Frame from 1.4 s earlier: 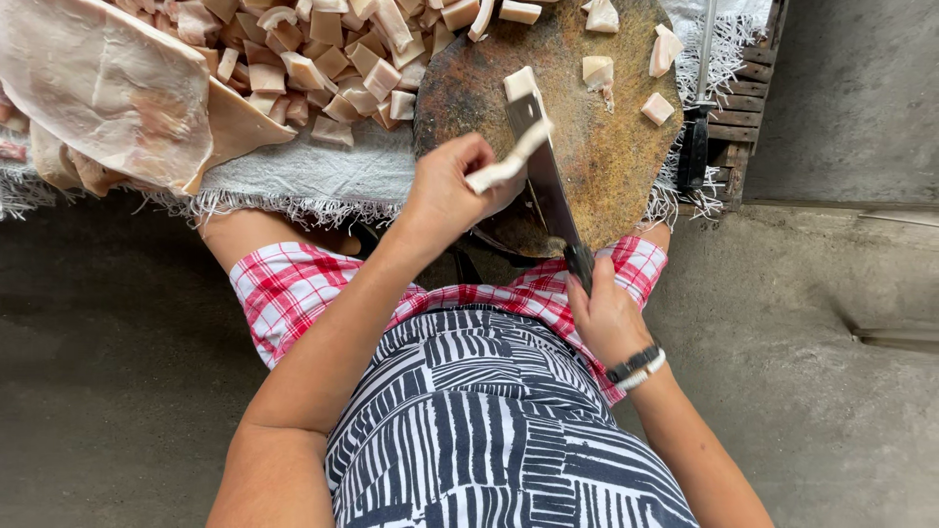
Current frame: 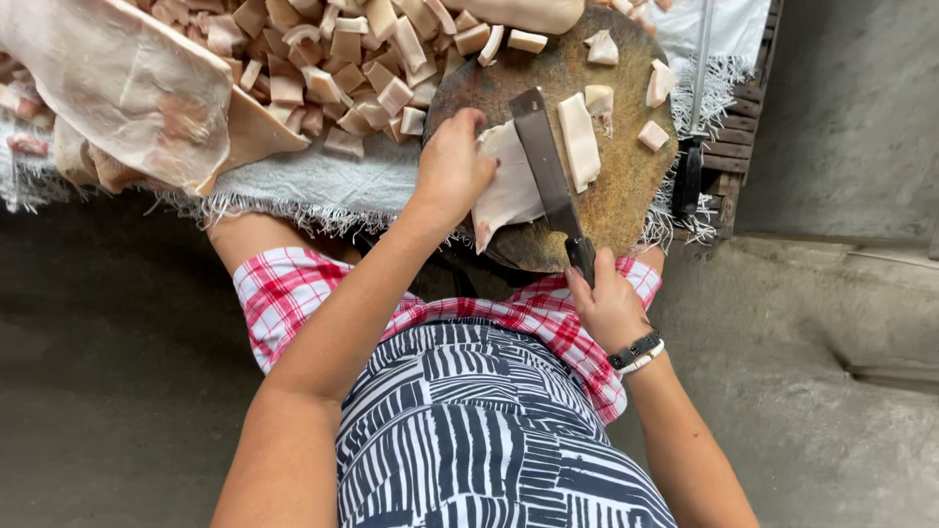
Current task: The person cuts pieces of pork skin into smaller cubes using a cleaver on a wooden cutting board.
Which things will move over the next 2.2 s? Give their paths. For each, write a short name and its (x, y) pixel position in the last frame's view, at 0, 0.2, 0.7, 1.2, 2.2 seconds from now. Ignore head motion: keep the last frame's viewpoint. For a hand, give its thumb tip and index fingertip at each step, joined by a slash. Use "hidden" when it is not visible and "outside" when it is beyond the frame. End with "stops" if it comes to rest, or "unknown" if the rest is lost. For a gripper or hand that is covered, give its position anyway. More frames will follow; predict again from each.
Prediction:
cleaver with black handle: (549, 173) (554, 167) (573, 125) (566, 210) (568, 229)
flat piece of pork skin: (505, 182) (512, 182) (513, 178) (507, 175) (523, 204)
left hand: (493, 153)/(480, 112) (503, 153)/(502, 130) (495, 158)/(494, 140) (493, 156)/(499, 144) (514, 211)/(507, 200)
right hand: (575, 264)/(599, 262) (577, 270)/(600, 266) (592, 235)/(605, 233) (592, 299)/(614, 289) (594, 322)/(619, 313)

